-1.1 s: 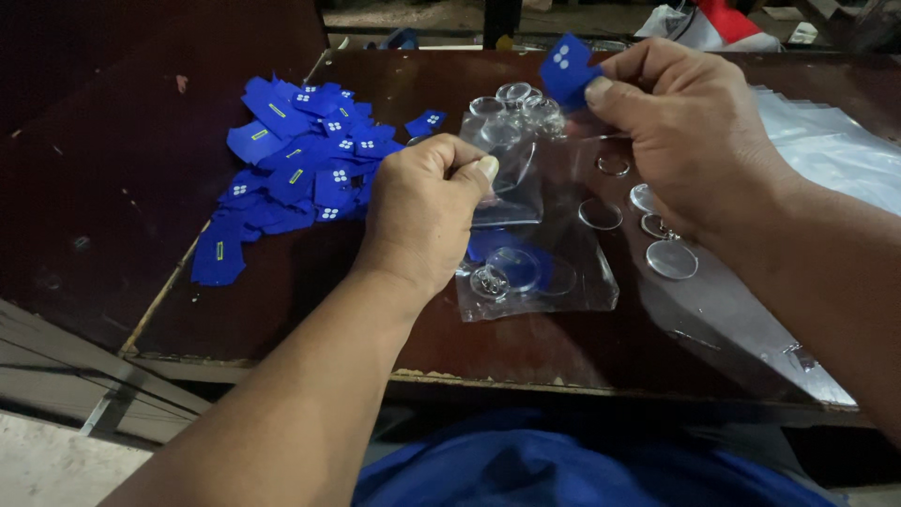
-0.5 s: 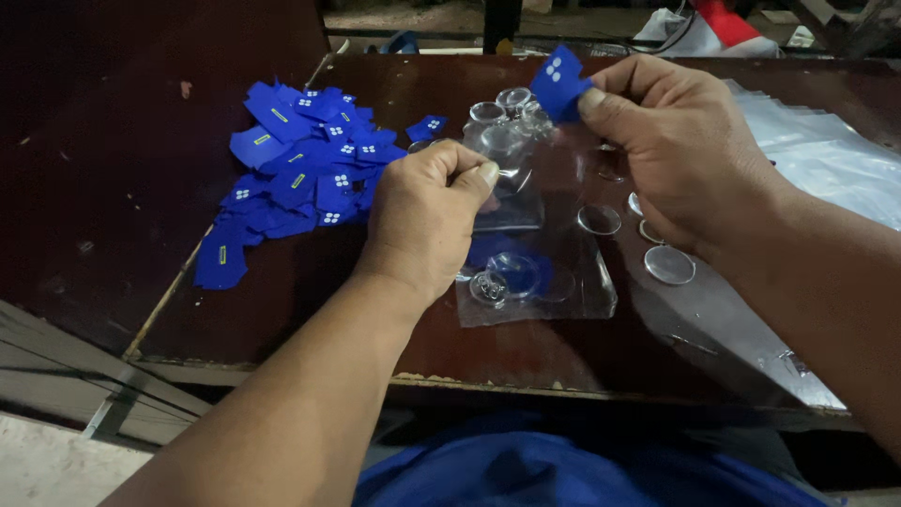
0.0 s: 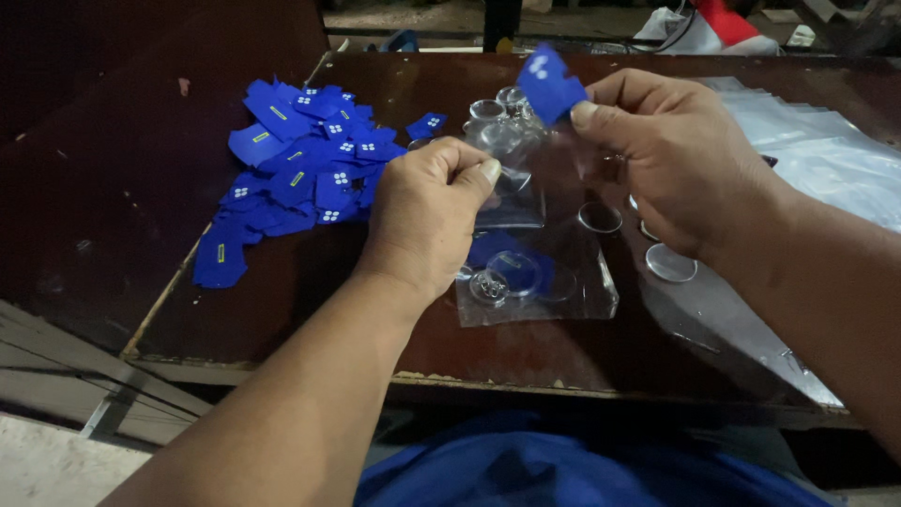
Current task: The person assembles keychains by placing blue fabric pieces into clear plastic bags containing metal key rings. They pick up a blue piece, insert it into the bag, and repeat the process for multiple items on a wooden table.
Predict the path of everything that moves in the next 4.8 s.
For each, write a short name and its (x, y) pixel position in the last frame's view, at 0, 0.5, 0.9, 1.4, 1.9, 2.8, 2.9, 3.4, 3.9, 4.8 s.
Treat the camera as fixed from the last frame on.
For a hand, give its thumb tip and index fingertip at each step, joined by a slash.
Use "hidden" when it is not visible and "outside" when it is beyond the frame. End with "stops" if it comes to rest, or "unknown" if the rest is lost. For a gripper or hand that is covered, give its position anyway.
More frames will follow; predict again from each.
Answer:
clear plastic bag with keychain parts: (535, 230) (533, 227) (509, 227) (512, 222) (514, 218) (516, 211) (518, 210) (521, 211) (520, 218) (522, 220)
blue fabric piece with white dots: (549, 83) (514, 171) (514, 171) (514, 171) (514, 171) (554, 150) (558, 148) (574, 139) (552, 62) (558, 73)
left hand: (493, 167)/(497, 184) (491, 168)/(493, 180) (465, 161)/(472, 176) (471, 162)/(475, 176) (470, 161)/(474, 176) (467, 164)/(474, 177) (467, 162)/(474, 177) (469, 161)/(477, 175) (480, 160)/(484, 177) (484, 150)/(481, 174)
right hand: (572, 113)/(576, 116) (606, 73)/(575, 82) (532, 200)/(499, 187) (537, 207)/(497, 161) (551, 195)/(550, 188) (572, 157)/(595, 167) (578, 157)/(583, 152) (582, 159)/(586, 138) (567, 62)/(597, 68) (556, 76)/(569, 71)

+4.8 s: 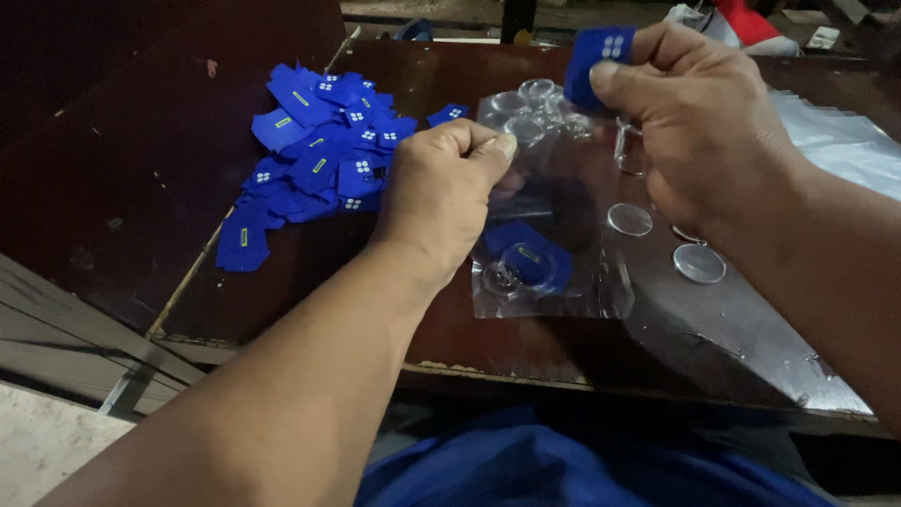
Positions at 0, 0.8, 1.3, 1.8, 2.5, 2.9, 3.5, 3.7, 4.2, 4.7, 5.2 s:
blue fabric piece with white dots: (597, 65) (568, 256) (540, 252) (603, 212) (617, 195) (657, 148) (634, 62) (628, 54) (608, 75) (627, 68) (617, 91)
left hand: (514, 141)/(510, 166) (508, 144)/(505, 173) (501, 148)/(502, 173) (497, 149)/(506, 162) (491, 130)/(502, 152) (507, 121)/(516, 135) (518, 152)/(526, 154) (517, 152)/(523, 151) (524, 151)/(524, 157) stops
right hand: (592, 68)/(607, 64) (625, 90)/(616, 81) (557, 252)/(552, 217) (625, 191)/(619, 201) (626, 201)/(609, 187) (654, 156)/(661, 160) (643, 64)/(661, 53) (640, 62)/(648, 60) (617, 89)/(623, 91) (635, 75)/(637, 74) (623, 97)/(626, 103)

